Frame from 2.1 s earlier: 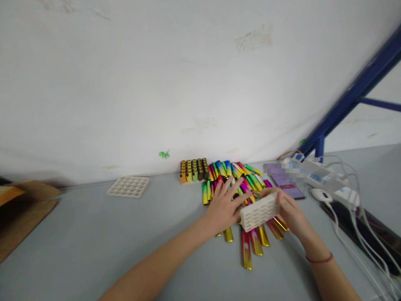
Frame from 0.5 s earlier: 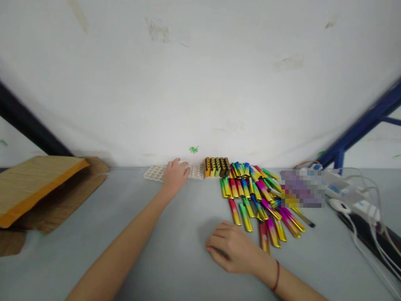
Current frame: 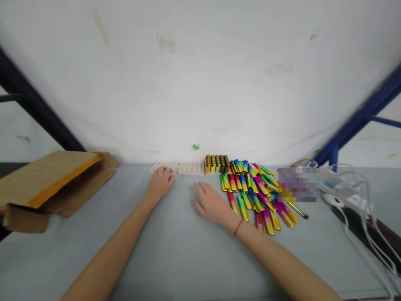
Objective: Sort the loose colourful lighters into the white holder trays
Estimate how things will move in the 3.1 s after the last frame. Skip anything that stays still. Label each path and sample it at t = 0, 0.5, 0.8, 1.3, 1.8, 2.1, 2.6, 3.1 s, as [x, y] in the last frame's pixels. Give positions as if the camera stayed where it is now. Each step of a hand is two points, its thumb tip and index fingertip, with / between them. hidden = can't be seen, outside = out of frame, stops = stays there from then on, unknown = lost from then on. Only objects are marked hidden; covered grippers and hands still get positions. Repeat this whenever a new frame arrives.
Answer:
left hand: [173, 176]/[173, 172] [178, 177]/[181, 170] [192, 183]/[192, 176] [207, 197]/[209, 188] [207, 199]/[208, 195] [209, 202]/[205, 201] [209, 203]/[207, 201] [171, 179]/[172, 174]
right hand: [195, 202]/[194, 188] [187, 185]/[195, 172] [190, 202]/[192, 190] [208, 200]/[206, 207] [207, 201]/[206, 208] [207, 202]/[205, 209] [207, 204]/[210, 210] [231, 200]/[233, 197]

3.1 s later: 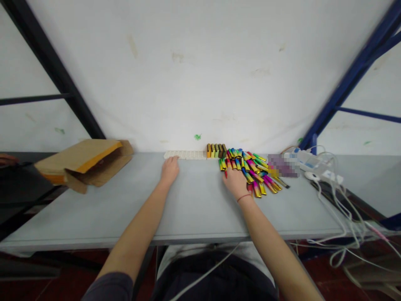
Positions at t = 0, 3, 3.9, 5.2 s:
white holder tray: [175, 155] [209, 179] [211, 182] [214, 178]
red and gold lighter: [226, 175] hidden [208, 172] [202, 166]
left hand: [177, 162]/[178, 159] [200, 189]/[200, 172] [208, 193]/[206, 173] [207, 188]/[202, 167]

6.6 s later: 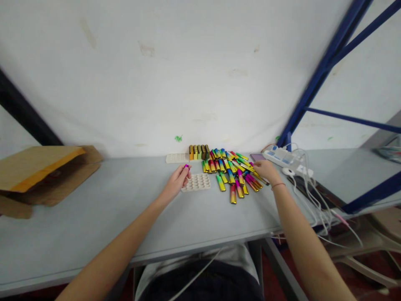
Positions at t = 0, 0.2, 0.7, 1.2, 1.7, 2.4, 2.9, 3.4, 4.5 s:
magenta and gold lighter: [187, 170] [190, 172] [197, 176] [200, 174] [209, 172] [206, 169] [206, 165] [205, 164] [204, 170]
gold gradient lighter: hidden [255, 171] [259, 162] [258, 175] hidden hidden hidden hidden hidden
left hand: [191, 167]/[192, 169] [195, 171]/[196, 174] [200, 175]/[203, 177] [204, 174]/[208, 175] [214, 170]/[216, 171] [211, 169]/[213, 168] [211, 167]/[214, 165] [210, 166]/[213, 167] [208, 163]/[207, 164]
right hand: [254, 167]/[252, 166] [253, 173]/[254, 175] [265, 161]/[263, 166] [260, 180]/[259, 180] [252, 164]/[249, 166] [213, 157]/[212, 157] [211, 159]/[209, 158] [211, 160]/[208, 160] [235, 160]/[233, 160]

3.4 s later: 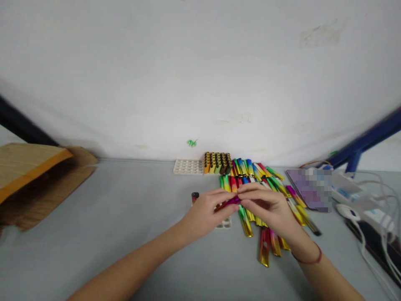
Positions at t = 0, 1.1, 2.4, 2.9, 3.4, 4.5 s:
magenta and gold lighter: [231, 201] [227, 208] [216, 225] [212, 234] [226, 221] [225, 215]
left hand: [239, 207]/[242, 206] [236, 201]/[231, 194] [224, 220]/[222, 207] [220, 233]/[219, 216] [235, 217]/[232, 201] [231, 213]/[231, 199]
right hand: [243, 202]/[238, 200] [264, 176]/[261, 175] [227, 216]/[224, 202] [223, 232]/[219, 226] [243, 215]/[235, 206] [237, 212]/[231, 205]

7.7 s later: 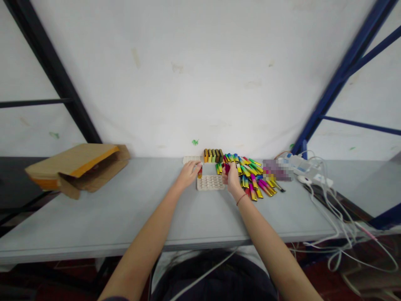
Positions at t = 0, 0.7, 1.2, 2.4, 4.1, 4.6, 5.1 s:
magenta and gold lighter: hidden [227, 169] [218, 169] [200, 177] stops
green and gold lighter: [234, 186] [234, 186] [234, 186] [234, 186] [234, 169] [227, 173] [220, 176]
left hand: [200, 165]/[202, 164] [205, 185]/[204, 171] [201, 194]/[199, 174] [201, 193]/[197, 176] [206, 194]/[200, 174] stops

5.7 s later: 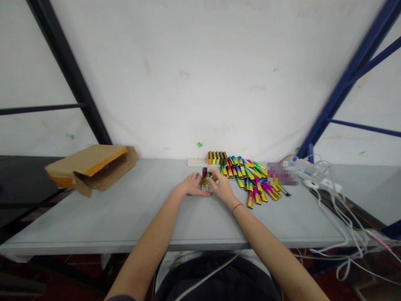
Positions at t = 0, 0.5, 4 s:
left hand: [210, 195]/[202, 176] [210, 196]/[203, 177] [201, 180]/[201, 181]

